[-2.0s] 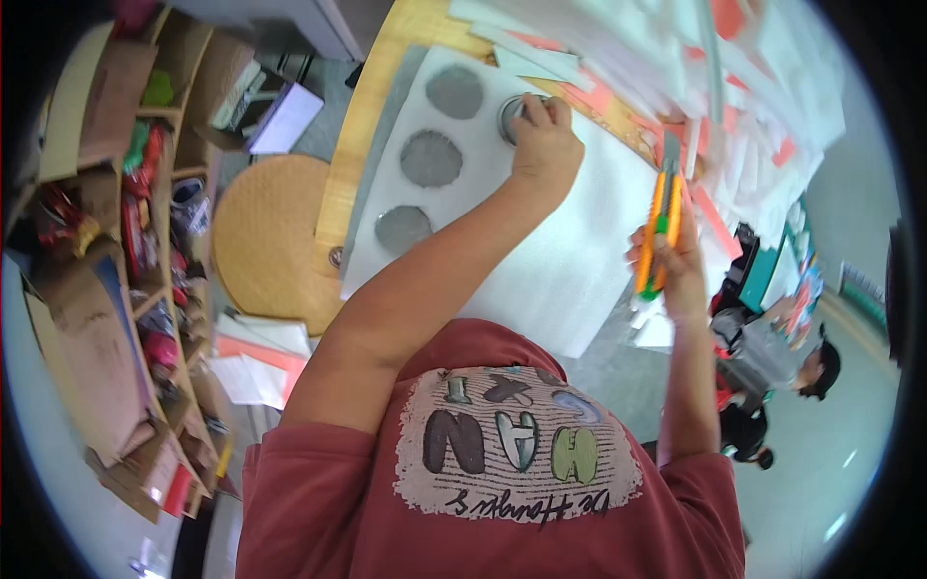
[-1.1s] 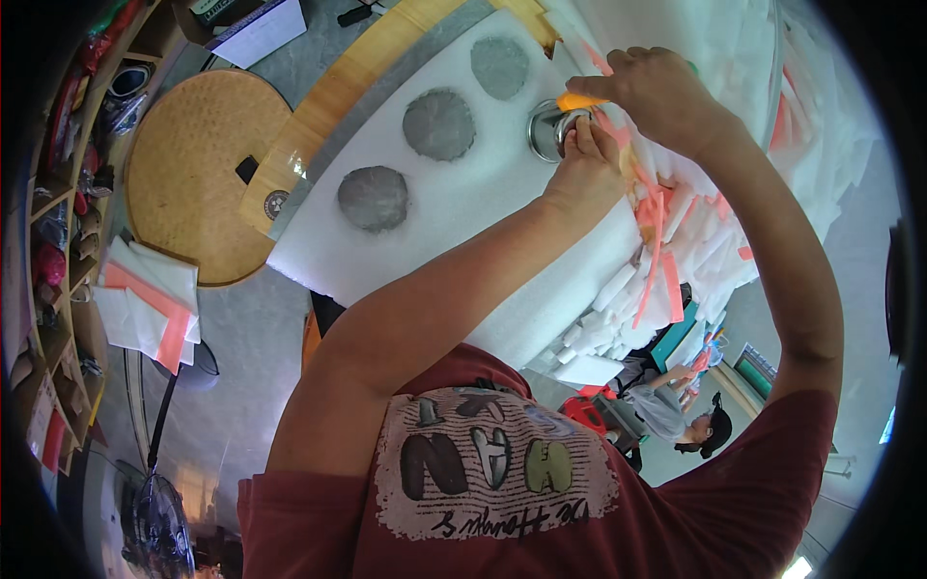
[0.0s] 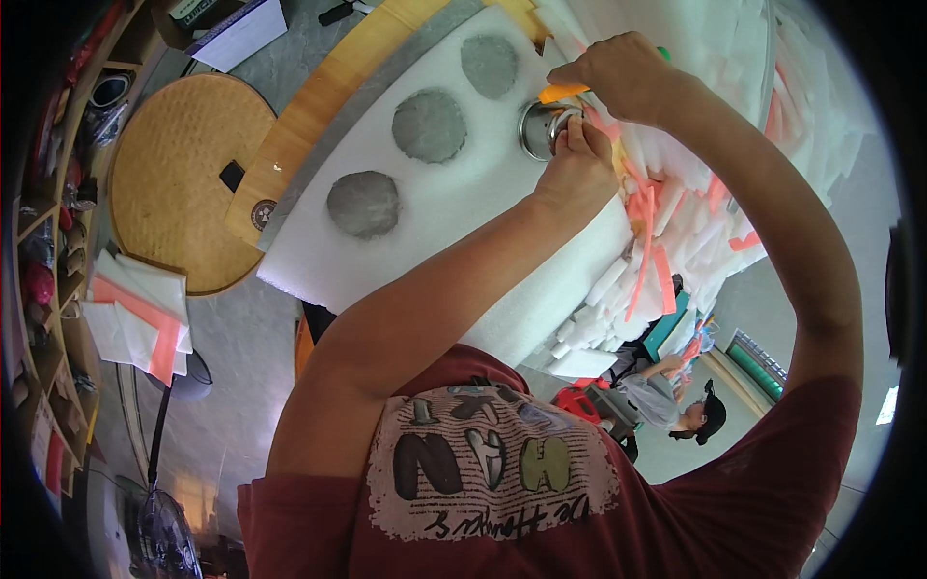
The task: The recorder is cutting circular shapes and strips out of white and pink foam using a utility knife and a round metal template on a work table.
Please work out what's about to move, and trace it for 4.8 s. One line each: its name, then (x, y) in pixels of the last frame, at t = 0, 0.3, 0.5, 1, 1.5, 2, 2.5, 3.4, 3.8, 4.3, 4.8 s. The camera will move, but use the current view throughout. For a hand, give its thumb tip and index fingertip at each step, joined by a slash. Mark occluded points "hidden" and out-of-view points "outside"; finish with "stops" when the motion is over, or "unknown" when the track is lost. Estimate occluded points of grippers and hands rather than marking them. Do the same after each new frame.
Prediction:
orange and green utility knife: (572, 88) (576, 85) (577, 83) (588, 86) (593, 90) (572, 95) (581, 97) (589, 97) (591, 98) (594, 97) (604, 111)
right hand: (604, 89)/(564, 81) (605, 87)/(566, 77) (620, 86)/(566, 75) (620, 97)/(581, 79) (628, 103)/(588, 84) (608, 105)/(591, 87) (633, 121)/(591, 90) (625, 101)/(580, 85) (626, 103)/(585, 84) (624, 100)/(586, 84) (644, 125)/(598, 93)

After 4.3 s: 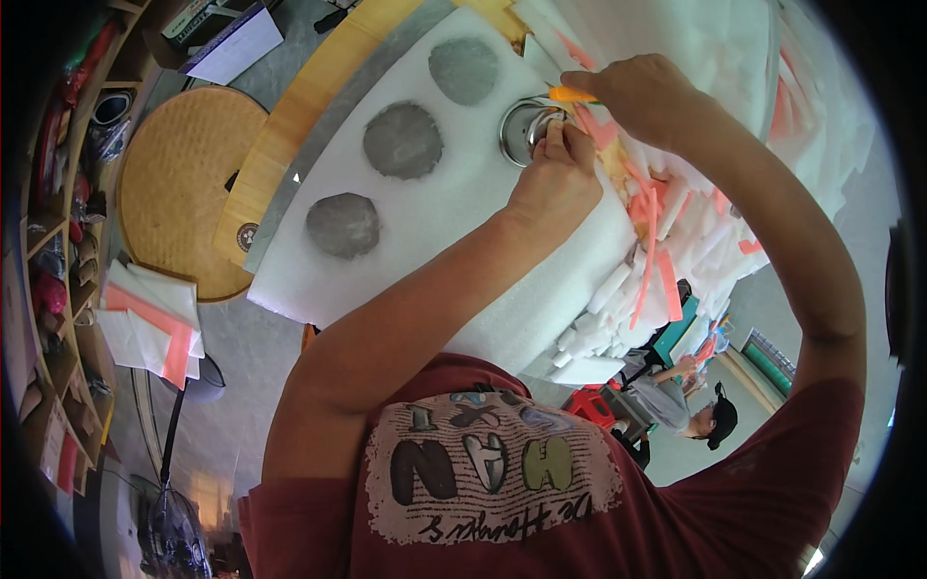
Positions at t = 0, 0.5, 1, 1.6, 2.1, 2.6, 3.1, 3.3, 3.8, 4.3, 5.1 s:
round metal cup template: (529, 132) (529, 132) (543, 131) (624, 163) (626, 170) (618, 170) (606, 171) (598, 151) (533, 135) (539, 132) (533, 121)
orange and green utility knife: (579, 96) (593, 111) (585, 114) (569, 117) (587, 140) (594, 183) (588, 201) (580, 211) (471, 283) (491, 159) (490, 150)
left hand: (560, 169)/(561, 152) (559, 170)/(561, 149) (548, 169)/(553, 141) (520, 157)/(541, 132) (522, 156)/(541, 128) (520, 154)/(538, 126) (526, 155)/(537, 133) (531, 154)/(536, 141) (556, 164)/(559, 152) (565, 168)/(569, 155) (575, 167)/(578, 162)
right hand: (612, 98)/(571, 82) (637, 123)/(585, 91) (625, 136)/(581, 101) (600, 144)/(571, 123) (611, 174)/(588, 151) (601, 197)/(584, 206) (589, 211)/(577, 223) (575, 221)/(567, 223) (451, 291)/(479, 248) (441, 184)/(472, 165) (457, 165)/(477, 158)

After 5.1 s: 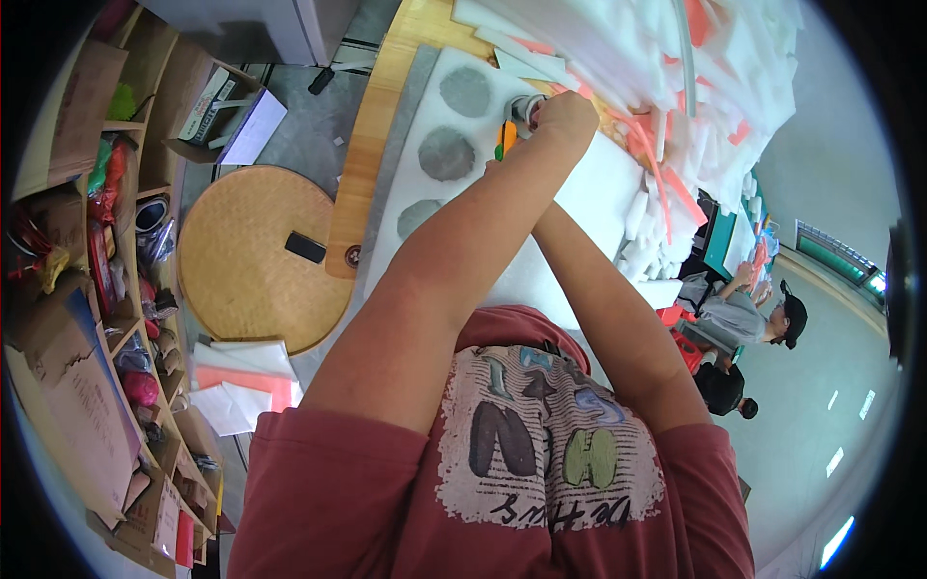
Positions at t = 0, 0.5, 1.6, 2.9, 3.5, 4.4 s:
round metal cup template: (526, 111) (529, 115) (527, 120) (550, 225) (552, 235) (552, 235)
orange and green utility knife: (505, 142) (512, 138) hidden (595, 234) (680, 238) (680, 238)
white foam sheet with round holes: (503, 200) (503, 200) (503, 200) (503, 200) (487, 190) (500, 194)
left hand: (569, 132)/(571, 127) (567, 135)/(567, 130) (568, 133)/(562, 120) (512, 247)/(529, 187) (430, 101)/(394, 89) (475, 125)/(491, 100)
right hand: (487, 160)/(499, 150) (509, 149)/(518, 135) (564, 202)/(561, 192) (584, 248)/(597, 220) (658, 205)/(640, 176) (514, 126)/(530, 85)

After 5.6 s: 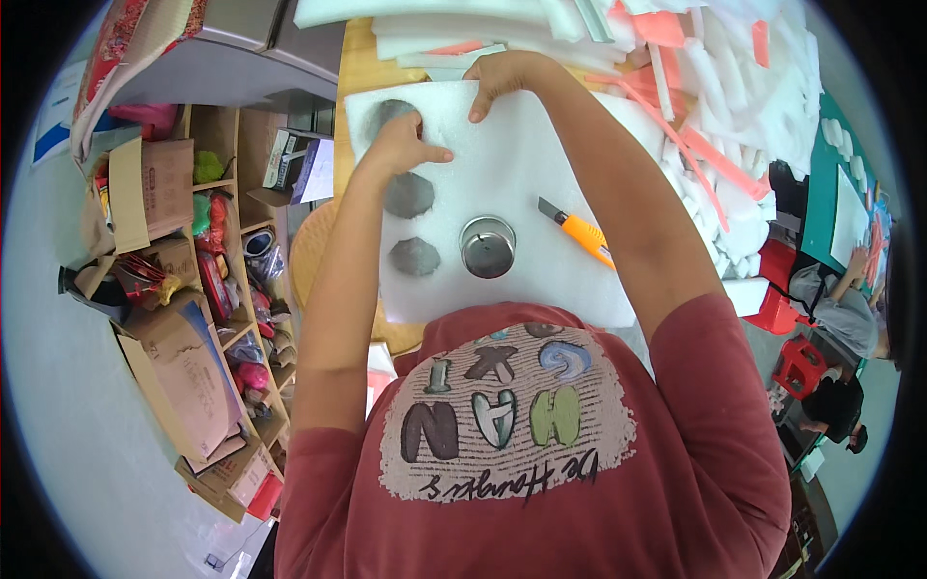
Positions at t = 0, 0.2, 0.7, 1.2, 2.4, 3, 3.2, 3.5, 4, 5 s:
orange and green utility knife: (585, 236) (585, 236) (585, 236) (585, 236) (558, 174) (387, 94) (456, 107) (437, 97) (392, 113) (381, 116)
white foam sheet with round holes: (501, 195) (502, 199) (501, 203) (501, 202) (542, 178) (544, 173) (535, 180) stops
left hand: (443, 158)/(431, 138) (444, 156)/(440, 137) (448, 151)/(440, 136) (435, 103)/(429, 111) (440, 69)/(452, 87) (443, 86)/(436, 113) (447, 112)/(417, 115) (510, 157)/(477, 122) (534, 150)/(506, 139) (544, 140)/(513, 125)
right hand: (481, 124)/(472, 104) (486, 123)/(470, 105) (489, 123)/(461, 110) (487, 124)/(459, 109) (628, 199)/(607, 155) (513, 67)/(487, 55) (540, 104)/(533, 84) (530, 94)/(507, 72) (478, 74)/(455, 80) (446, 63)/(442, 72)

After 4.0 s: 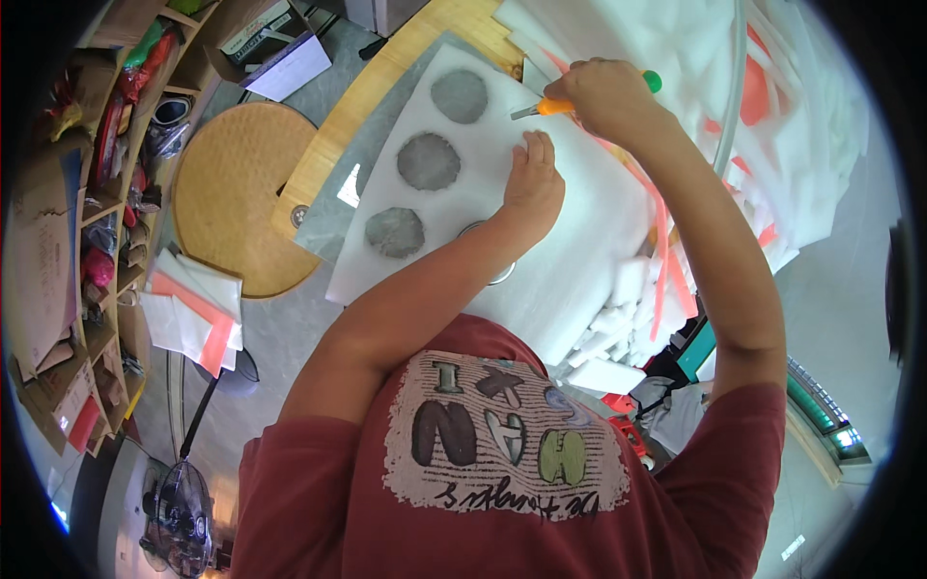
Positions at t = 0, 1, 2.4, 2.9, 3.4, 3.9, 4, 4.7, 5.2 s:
orange and green utility knife: (562, 104) (545, 88) (564, 109) (579, 118) (578, 129) (612, 144) (626, 150) (612, 184) (590, 215)
left hand: (551, 191)/(532, 165) (562, 189)/(545, 157) (523, 164)/(525, 151) (525, 160)/(521, 149) (511, 137)/(522, 99) (498, 140)/(513, 105) (505, 142)/(524, 116) (499, 140)/(517, 97) (504, 132)/(513, 106)
right hand: (584, 111)/(557, 96) (566, 78)/(548, 79) (593, 115)/(590, 114) (601, 127)/(599, 125) (597, 144)/(591, 134) (616, 154)/(620, 149) (626, 161)/(634, 162) (586, 176)/(603, 194) (570, 191)/(579, 210)

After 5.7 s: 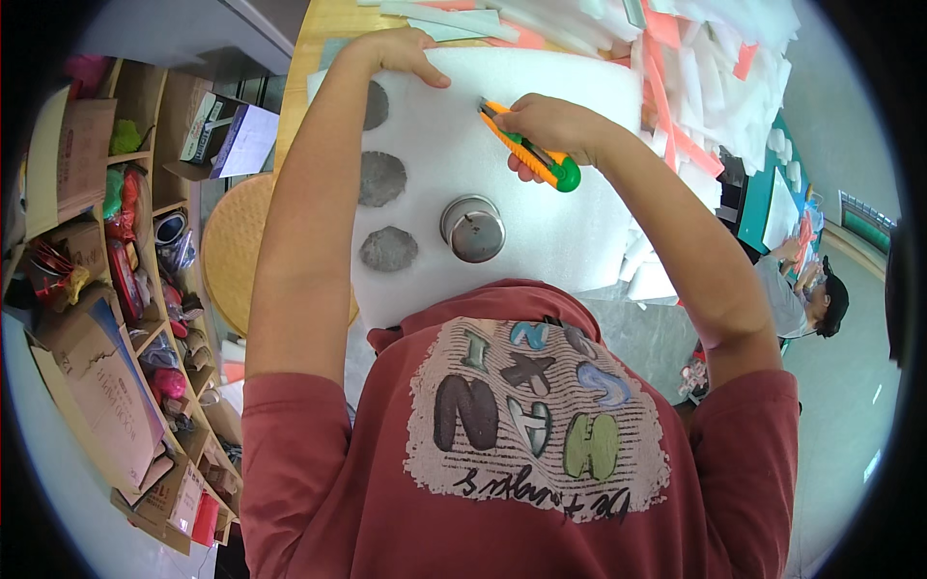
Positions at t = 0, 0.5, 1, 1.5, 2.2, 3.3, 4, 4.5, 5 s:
orange and green utility knife: (527, 145) (531, 140) (506, 159) (514, 154) (495, 159) (520, 152) (570, 142) (600, 85) (525, 14)
white foam sheet with round holes: (488, 169) (488, 166) (483, 166) (481, 165) (475, 166) (485, 162) (482, 159) (485, 164) (471, 160)
left hand: (441, 85)/(435, 56) (432, 84)/(433, 64) (437, 89)/(439, 71) (440, 84)/(439, 63) (450, 85)/(436, 57) (435, 106)/(445, 70) (405, 71)/(408, 60) (426, 50)/(438, 54) (431, 41)/(433, 47)
right hand: (502, 121)/(511, 141) (499, 122)/(509, 137) (484, 133)/(490, 152) (489, 129)/(493, 147) (482, 131)/(479, 147) (507, 160)/(502, 143) (572, 158)/(581, 142) (578, 106)/(585, 82) (556, 5)/outside

